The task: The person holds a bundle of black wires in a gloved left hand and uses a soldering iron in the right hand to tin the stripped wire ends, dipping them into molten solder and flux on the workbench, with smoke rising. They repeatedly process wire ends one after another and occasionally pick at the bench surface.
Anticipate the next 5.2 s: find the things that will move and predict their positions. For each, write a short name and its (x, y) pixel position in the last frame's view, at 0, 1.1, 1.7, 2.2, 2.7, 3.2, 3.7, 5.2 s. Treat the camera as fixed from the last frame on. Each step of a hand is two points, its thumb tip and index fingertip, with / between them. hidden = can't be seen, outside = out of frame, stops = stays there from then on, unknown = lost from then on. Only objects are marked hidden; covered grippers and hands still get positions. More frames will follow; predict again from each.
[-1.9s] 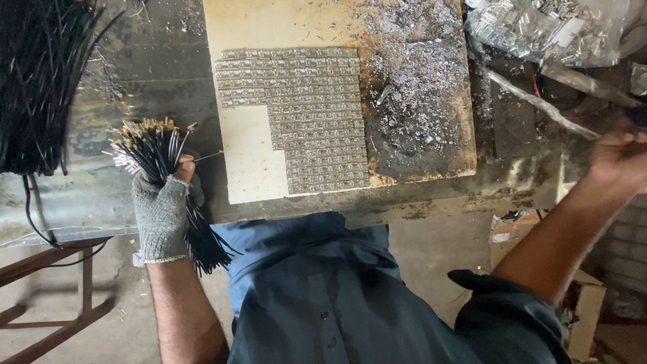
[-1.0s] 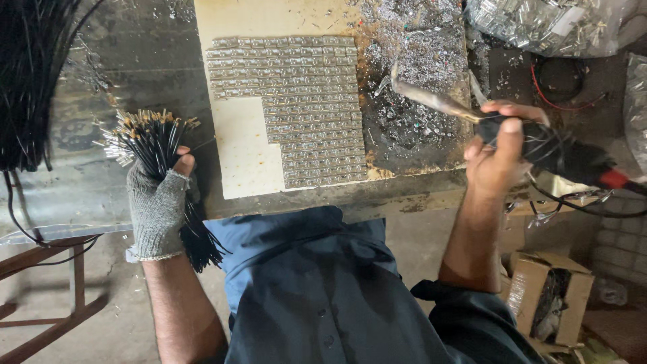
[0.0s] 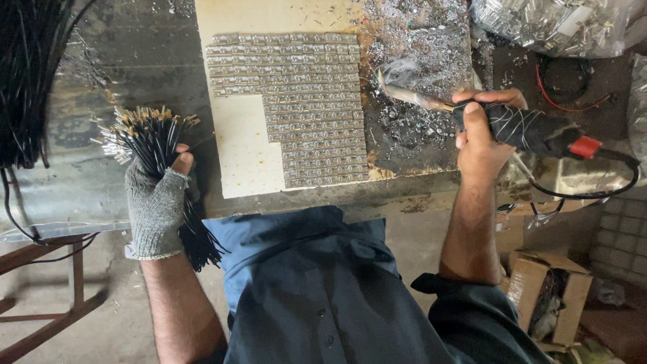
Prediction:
soldering iron with black handle: (490, 119) (491, 121) (490, 123) (511, 112) (506, 101) (496, 102) (489, 113) (487, 115)
right hand: (471, 105)/(489, 100) (473, 106)/(491, 100) (474, 107)/(492, 102) (501, 94)/(516, 87) (497, 88)/(509, 81) (485, 88)/(500, 81) (476, 99)/(493, 94) (473, 98)/(491, 96)

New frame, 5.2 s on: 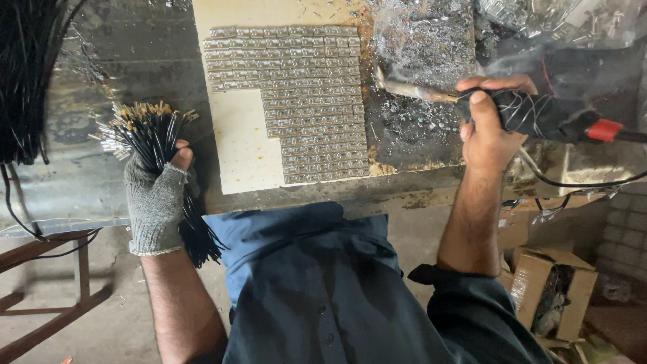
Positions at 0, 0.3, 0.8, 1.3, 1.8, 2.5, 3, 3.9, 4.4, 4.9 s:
soldering iron with black handle: (492, 108) (493, 109) (486, 122) (404, 145) (388, 144) (441, 145) (502, 125) (399, 133) (381, 145) (402, 138)
bundle of black wires with stripped ends: (163, 169) (163, 169) (191, 166) (209, 156) (215, 152) (217, 150) (201, 168) (211, 140) (223, 140) (220, 137)
left hand: (190, 151)/(184, 145) (189, 151)/(183, 145) (219, 158)/(220, 151) (240, 140)/(230, 126) (243, 137)/(222, 115) (243, 138)/(222, 114) (226, 165)/(226, 141) (238, 128)/(228, 112) (246, 128)/(223, 102) (243, 127)/(221, 101)
right hand: (479, 91)/(497, 88) (478, 96)/(498, 89) (481, 109)/(493, 102) (394, 140)/(402, 125) (369, 138)/(379, 125) (440, 136)/(452, 121) (493, 114)/(505, 107) (389, 126)/(398, 111) (362, 136)/(375, 123) (392, 132)/(397, 120)

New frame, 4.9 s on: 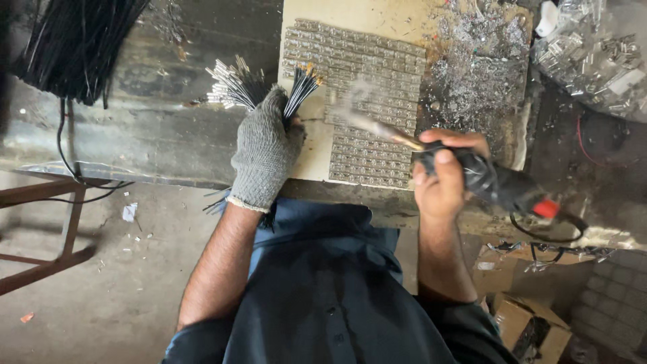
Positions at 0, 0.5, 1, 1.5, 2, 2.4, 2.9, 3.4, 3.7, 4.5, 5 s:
soldering iron with black handle: (450, 162) (496, 181) (529, 188) (544, 175) (540, 163) (472, 154) (440, 136) (407, 170) (471, 160) (535, 158) (484, 149)
bundle of black wires with stripped ends: (271, 123) (265, 122) (262, 136) (259, 141) (244, 136) (264, 115) (270, 112) (272, 112) (272, 111) (259, 131) (265, 113)
left hand: (295, 119)/(281, 89) (289, 115)/(277, 90) (290, 134)/(292, 103) (286, 143)/(291, 131) (275, 130)/(278, 118) (293, 107)/(288, 77) (296, 108)/(287, 79) (298, 107)/(283, 74) (296, 106)/(285, 77) (286, 127)/(286, 102) (296, 102)/(291, 71)
right hand: (442, 154)/(449, 144) (495, 172)/(502, 163) (545, 184)/(546, 175) (541, 162)/(554, 157) (537, 149)/(554, 145) (469, 146)/(477, 133) (432, 127)/(441, 118) (388, 160)/(404, 148) (471, 150)/(482, 137) (529, 141)/(541, 141) (482, 137)/(490, 129)

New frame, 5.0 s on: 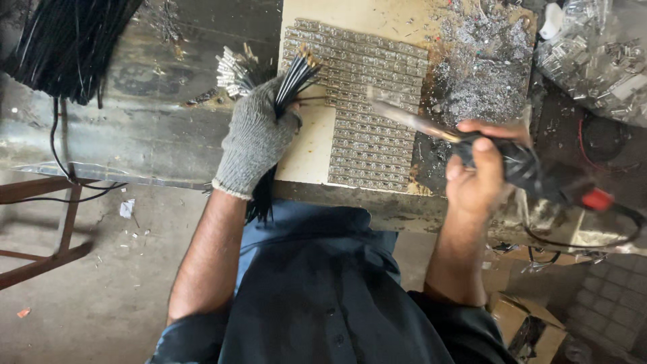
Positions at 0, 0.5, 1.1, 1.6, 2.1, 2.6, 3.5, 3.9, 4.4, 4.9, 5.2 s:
soldering iron with black handle: (487, 154) (449, 135) (434, 149) (477, 163) (555, 174) (546, 173) (445, 119) (400, 165) (488, 165) (548, 167) (544, 165)
bundle of black wires with stripped ends: (265, 114) (270, 110) (276, 110) (276, 108) (220, 117) (249, 119) (275, 100) (277, 97) (272, 98) (239, 119) (229, 120)
left hand: (296, 104)/(291, 71) (300, 100)/(283, 67) (301, 103)/(285, 68) (300, 102)/(289, 74) (251, 115)/(242, 92) (280, 111)/(270, 84) (300, 93)/(288, 59) (303, 97)/(286, 61) (292, 94)/(281, 60) (264, 113)/(265, 98) (253, 113)/(254, 102)
right hand: (485, 142)/(494, 133) (444, 126)/(454, 115) (416, 135)/(431, 125) (475, 149)/(489, 139) (561, 160)/(576, 152) (548, 156)/(564, 151) (432, 106)/(443, 100) (376, 155)/(390, 145) (487, 151)/(500, 140) (544, 155)/(559, 149) (539, 152)/(554, 146)

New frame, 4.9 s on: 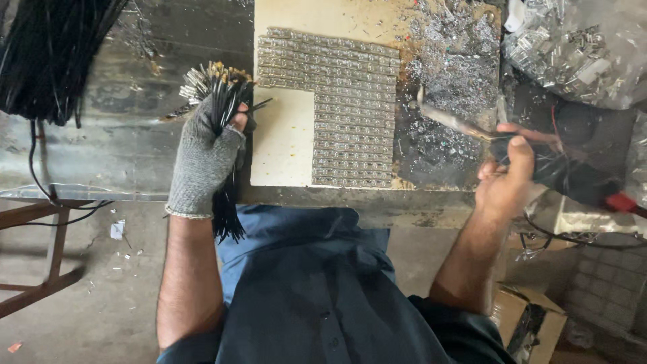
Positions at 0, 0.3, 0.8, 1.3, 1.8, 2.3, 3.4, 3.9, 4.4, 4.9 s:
soldering iron with black handle: (524, 154) (519, 151) (517, 150) (437, 108) (380, 84) (360, 94) (522, 150) (443, 102) (391, 84) (349, 140)
bundle of black wires with stripped ends: (219, 129) (210, 131) (204, 134) (208, 97) (213, 96) (215, 95) (211, 115) (215, 100) stops
left hand: (244, 121)/(244, 106) (233, 122)/(233, 111) (224, 120)/(221, 114) (233, 82)/(228, 73) (238, 87)/(230, 80) (240, 83)/(228, 67) (237, 99)/(241, 96) (238, 87)/(234, 75) (244, 90)/(238, 80) (245, 93)/(237, 82)
right hand: (519, 142)/(532, 136) (514, 139)/(527, 133) (512, 139)/(526, 132) (431, 96)/(434, 89) (366, 73)/(373, 61) (340, 87)/(352, 77) (517, 137)/(527, 130) (437, 92)/(443, 84) (381, 75)/(387, 64) (326, 134)/(334, 121)

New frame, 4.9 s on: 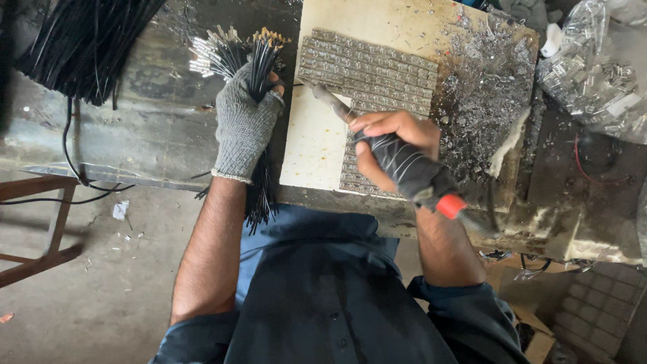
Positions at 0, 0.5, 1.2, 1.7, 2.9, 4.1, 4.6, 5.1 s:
soldering iron with black handle: (384, 150) (473, 145) (545, 173) (542, 172) (444, 107) (526, 160) (541, 173) (517, 148)
bundle of black wires with stripped ends: (253, 94) (252, 95) (248, 111) (257, 105) (265, 95) (254, 96) (264, 114) (272, 99)
left hand: (279, 91)/(273, 79) (276, 92)/(269, 77) (280, 106)/(268, 79) (282, 102)/(283, 91) (293, 86)/(284, 71) (276, 92)/(274, 60) (290, 112)/(293, 99) (299, 95)/(298, 79)
right hand: (361, 142)/(373, 130) (474, 133)/(484, 126) (539, 158)/(553, 155) (547, 158)/(561, 151) (434, 94)/(444, 85) (532, 151)/(544, 140) (539, 160)/(547, 157) (520, 136)/(529, 129)

